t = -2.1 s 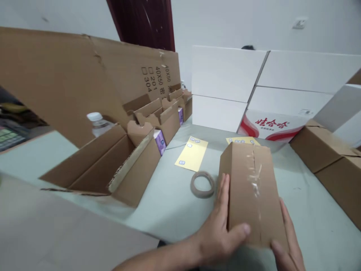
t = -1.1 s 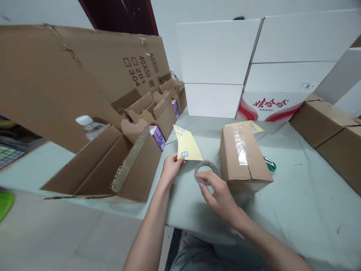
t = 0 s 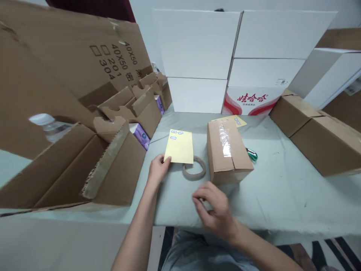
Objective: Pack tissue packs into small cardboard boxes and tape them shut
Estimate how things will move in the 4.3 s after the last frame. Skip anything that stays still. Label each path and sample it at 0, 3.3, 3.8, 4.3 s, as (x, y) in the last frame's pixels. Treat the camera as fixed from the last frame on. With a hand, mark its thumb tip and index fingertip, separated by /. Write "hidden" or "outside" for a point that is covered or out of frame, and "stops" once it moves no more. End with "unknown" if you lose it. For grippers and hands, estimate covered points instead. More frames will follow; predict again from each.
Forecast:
small taped cardboard box: (227, 152) (343, 150) (319, 148) (319, 148)
roll of clear tape: (194, 169) (194, 169) (194, 169) (211, 149)
yellow sheet with few labels: (180, 147) (189, 145) stops
small blue-edged label: (173, 138) (184, 138) stops
left hand: (171, 154)/(168, 154) (200, 197)/(193, 181) (143, 214)/(65, 233) (114, 194)/(100, 185)
right hand: (200, 193)/(196, 198) (341, 162)/outside (240, 175)/(235, 160) (216, 155)/(216, 154)

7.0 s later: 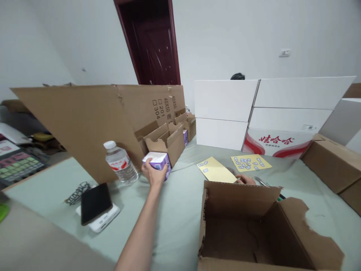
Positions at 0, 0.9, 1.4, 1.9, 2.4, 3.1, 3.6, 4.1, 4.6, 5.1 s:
small brown cardboard box: (254, 230) (254, 230) (257, 242) (249, 259) (253, 251) (216, 224) (224, 225) (229, 223) (242, 223) (249, 221)
purple tissue pack: (158, 164) (257, 217) (245, 237) (245, 237) hidden hidden hidden hidden hidden hidden
left hand: (166, 164)/(151, 159) outside/(187, 212) (218, 259)/(222, 231) unknown
right hand: (236, 177)/(236, 177) (278, 258)/(259, 179) (303, 208)/(280, 180) (285, 208)/(269, 197) (281, 218)/(271, 213) (282, 235)/(272, 209) (287, 230)/(282, 223) (287, 222)/(280, 219) (259, 175)/(259, 177) (240, 169)/(241, 169)

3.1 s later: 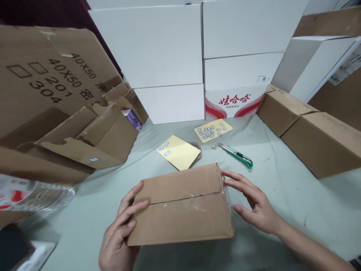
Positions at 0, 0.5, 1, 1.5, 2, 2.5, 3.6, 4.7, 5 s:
small brown cardboard box: (180, 207) (188, 206) (192, 202) (202, 201) (207, 198) (207, 198) (201, 201) (196, 201) (201, 207)
roll of clear tape: (196, 151) (196, 151) (196, 151) (196, 151) (196, 151) hidden hidden (209, 141) (198, 166)
yellow sheet with few labels: (178, 152) (178, 152) (178, 152) (178, 152) (178, 152) (182, 152) (188, 149) stops
small blue-edged label: (167, 154) (167, 154) (167, 154) (167, 154) (167, 154) (171, 148) (182, 147) stops
left hand: (135, 219)/(146, 207) (139, 218)/(151, 206) (144, 218)/(156, 206) (152, 216)/(166, 203) (124, 189)/(133, 178) unknown
right hand: (233, 205)/(224, 184) (237, 200)/(232, 197) (236, 194)/(230, 194) (220, 143)/(220, 145) (203, 141)/(204, 141) (191, 151)/(192, 146) (207, 158)/(203, 153) (212, 138)/(216, 144) (212, 154)/(211, 160)

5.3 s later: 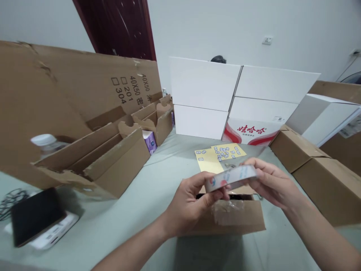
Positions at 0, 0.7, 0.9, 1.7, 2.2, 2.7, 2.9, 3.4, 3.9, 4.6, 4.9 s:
small brown cardboard box: (228, 213) (228, 213) (228, 213) (228, 213) (228, 213) (224, 208) (224, 207) (224, 210) (220, 206) stops
roll of clear tape: (231, 178) (219, 186) (217, 187) (195, 195) (199, 196) (205, 199) (207, 200) (199, 201) (195, 199) (193, 199) (185, 191)
green utility knife: (252, 183) (252, 183) (252, 183) (252, 183) (252, 183) (252, 183) (252, 183) (252, 183) (246, 177) (246, 216) (246, 232)
left hand: (223, 191)/(225, 188) (214, 192)/(219, 193) (204, 186)/(204, 190) (197, 188)/(202, 185) (196, 191)/(199, 185) (209, 192)/(209, 180) (209, 192)/(209, 178) (205, 196)/(204, 184) (186, 202)/(189, 204) (182, 203)/(185, 202) (170, 194)/(175, 195)
right hand: (256, 169)/(244, 171) (237, 184)/(240, 193) (238, 179)/(246, 191) (233, 182)/(237, 189) (231, 191)/(235, 196) (229, 193)/(232, 199) (223, 194)/(231, 199) (210, 200)/(229, 193) (251, 185)/(254, 182) (254, 227)/(243, 207) (261, 238)/(249, 218)

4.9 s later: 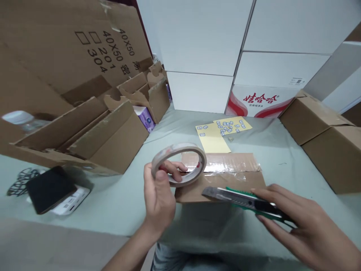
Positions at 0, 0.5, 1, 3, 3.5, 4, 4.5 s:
small brown cardboard box: (220, 179) (220, 179) (219, 178) (227, 182) (208, 193) (193, 201) (176, 211)
roll of clear tape: (179, 165) (176, 150) (179, 158) stops
green utility knife: (248, 202) (247, 154) hidden hidden (275, 167) stops
small blue-edged label: (202, 134) (202, 134) (202, 134) (200, 136) (244, 145) (273, 241) (228, 247)
left hand: (159, 168)/(167, 169) (169, 140)/(173, 145) (176, 157)/(181, 150) unknown
right hand: (264, 208)/(253, 190) (254, 160)/(252, 157) (245, 200)/(229, 170) (200, 130)/(199, 130) (243, 147)/(241, 151) (274, 231)/(273, 233) (237, 233)/(243, 251)

